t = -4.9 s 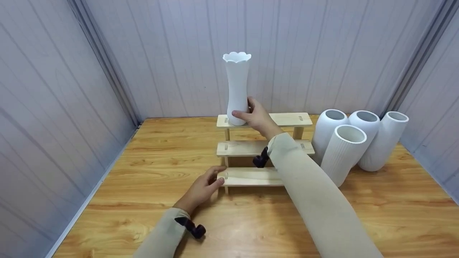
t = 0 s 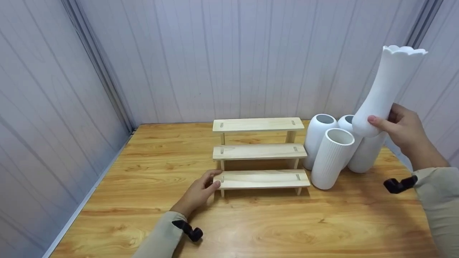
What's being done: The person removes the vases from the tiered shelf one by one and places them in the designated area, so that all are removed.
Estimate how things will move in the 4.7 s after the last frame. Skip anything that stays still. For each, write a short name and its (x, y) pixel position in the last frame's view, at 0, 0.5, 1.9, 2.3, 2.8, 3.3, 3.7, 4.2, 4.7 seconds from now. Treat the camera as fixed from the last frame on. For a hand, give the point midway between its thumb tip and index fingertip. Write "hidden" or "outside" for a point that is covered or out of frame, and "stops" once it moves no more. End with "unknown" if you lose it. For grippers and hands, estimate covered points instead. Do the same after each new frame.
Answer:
white vase with scalloped rim: hidden (384, 102) (369, 141) (365, 148) (362, 153) (360, 156) stops

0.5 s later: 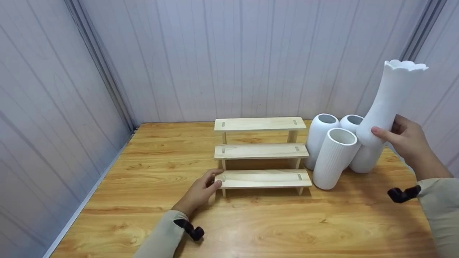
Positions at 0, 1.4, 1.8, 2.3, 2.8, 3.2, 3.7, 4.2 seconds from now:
white vase with scalloped rim: (387, 102) (372, 141) (367, 148) (364, 153) (362, 157) stops
right hand: (374, 121) (359, 153) (357, 160) (354, 164) (351, 167) stops

